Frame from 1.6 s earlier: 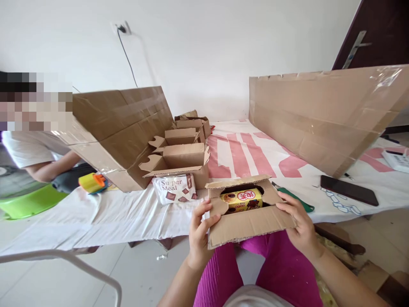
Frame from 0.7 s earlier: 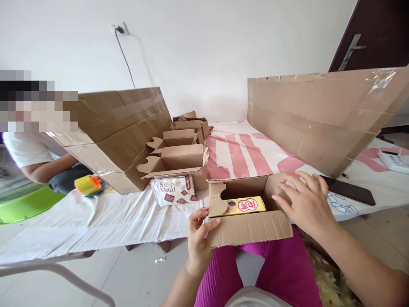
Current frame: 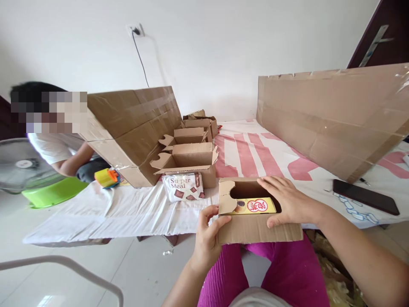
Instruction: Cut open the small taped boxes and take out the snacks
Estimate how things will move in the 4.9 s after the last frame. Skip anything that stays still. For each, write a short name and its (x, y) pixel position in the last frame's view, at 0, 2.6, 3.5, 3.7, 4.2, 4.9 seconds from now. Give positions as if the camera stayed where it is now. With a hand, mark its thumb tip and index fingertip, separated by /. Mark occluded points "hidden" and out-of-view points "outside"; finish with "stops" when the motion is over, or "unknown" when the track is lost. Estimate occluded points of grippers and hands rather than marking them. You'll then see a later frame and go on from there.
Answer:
small open cardboard box: (257, 211) (251, 207) (188, 203) (176, 205) stops
yellow snack box: (254, 206) (315, 181) (300, 188) (270, 200) (253, 201) (256, 200)
left hand: (226, 225)/(230, 218) (226, 239)/(230, 216) (172, 225)/(168, 222) (162, 227)/(152, 221) (238, 248)/(239, 233) (243, 210)/(234, 195)
right hand: (267, 227)/(258, 180) (326, 205)/(315, 185) (309, 207)/(301, 193) (287, 212)/(289, 198) (273, 218)/(275, 206) (273, 217)/(273, 206)

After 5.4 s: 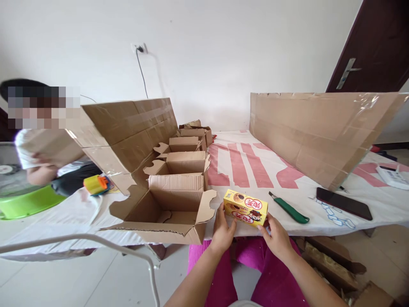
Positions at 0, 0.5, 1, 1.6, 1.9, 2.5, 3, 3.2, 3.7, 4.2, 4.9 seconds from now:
small open cardboard box: (167, 211) (167, 211) (167, 211) (167, 211) (167, 211) (167, 211) (167, 211) (168, 207) (166, 204) (171, 199) (179, 186)
yellow snack box: (245, 208) (243, 194) (243, 188) (241, 192) (240, 193) (244, 196) (242, 200) stops
left hand: (233, 219)/(224, 203) (234, 205)/(221, 191) (240, 204)/(223, 190) (236, 212)/(222, 197) (235, 215)/(221, 199) (236, 228)/(227, 206) (187, 248)/(178, 244) (181, 234)/(166, 233) (179, 230)/(168, 235) (180, 224)/(169, 230) (188, 207)/(180, 209)
right hand: (260, 224)/(261, 213) (258, 206)/(257, 194) (247, 195)/(249, 189) (248, 198)/(251, 193) (248, 199)/(250, 194) (252, 202)/(250, 195) (251, 203)/(249, 196) (251, 204)/(249, 197) stops

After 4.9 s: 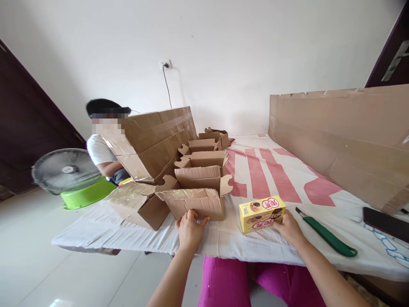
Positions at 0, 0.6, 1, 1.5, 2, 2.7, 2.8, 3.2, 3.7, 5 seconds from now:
small open cardboard box: (197, 195) (197, 183) (196, 178) (196, 174) stops
yellow snack box: (262, 214) (262, 214) (262, 215) (262, 214) (260, 215) (248, 219) (241, 215) (194, 191) stops
small taped cardboard box: (139, 205) (139, 205) (139, 205) (139, 205) (139, 205) (139, 205) (139, 205) (139, 205) (139, 205) (233, 234)
left hand: (205, 217)/(197, 218) (205, 201)/(198, 200) (205, 196)/(198, 195) (202, 191)/(197, 189) (203, 192)/(199, 188) (234, 232)/(227, 205) (226, 223)/(223, 204) (188, 201)/(177, 193) (183, 204)/(177, 197) (247, 246)/(241, 215)
right hand: (273, 220)/(271, 214) (273, 220)/(271, 215) (274, 220)/(272, 215) (275, 220)/(271, 214) (274, 220)/(271, 214) (262, 230)/(260, 215) (262, 230)/(261, 214) (264, 226)/(262, 216) (266, 224)/(263, 217) (266, 219)/(263, 216)

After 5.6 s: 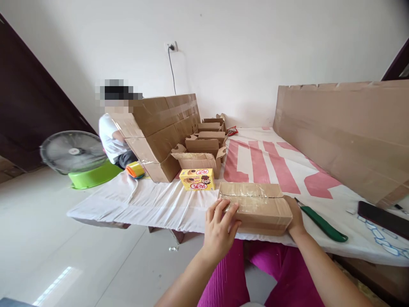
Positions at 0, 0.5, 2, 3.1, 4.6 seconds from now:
small taped cardboard box: (254, 207) (258, 208) (257, 208) (262, 209) (264, 209)
green utility knife: (322, 223) (313, 199) (323, 220) stops
left hand: (235, 218)/(236, 205) (240, 218)/(240, 204) (239, 218)/(240, 205) (230, 224)/(223, 208) (225, 204)/(225, 200)
right hand: (279, 204)/(275, 200) (309, 200)/(306, 193) (301, 199)/(277, 193) (293, 210)/(290, 199) (297, 230)/(294, 222)

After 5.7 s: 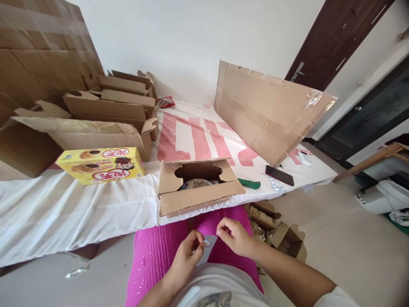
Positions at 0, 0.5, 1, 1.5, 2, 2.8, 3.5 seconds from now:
bunch of blue-edged white labels: (276, 184) (276, 184) (276, 184) (274, 182) (274, 183) (272, 181) (222, 242)
left hand: (207, 241)/(202, 245) (205, 241)/(200, 246) (207, 246)/(201, 251) (208, 248)/(203, 252) (208, 249)/(203, 254) (209, 252)/(205, 255) (211, 222)/(225, 232)
right hand: (215, 235)/(217, 236) (245, 199)/(245, 202) (284, 183)/(284, 184) (275, 182)/(276, 182) (273, 180)/(273, 180) (269, 174)/(269, 175) (223, 238)/(221, 234)

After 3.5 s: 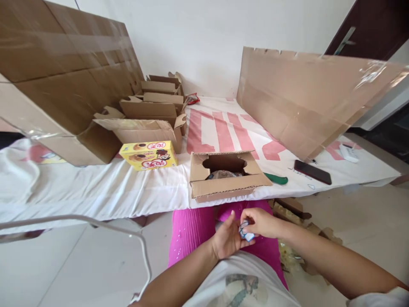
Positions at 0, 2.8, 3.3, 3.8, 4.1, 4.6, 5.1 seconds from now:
black smartphone: (313, 171) hidden (314, 170) (355, 172) stops
left hand: (235, 211)/(249, 223) (165, 190)/(163, 190) (178, 174)/(178, 173) (212, 170)/(212, 160) (213, 171)/(208, 162) (211, 168)/(207, 154) unknown

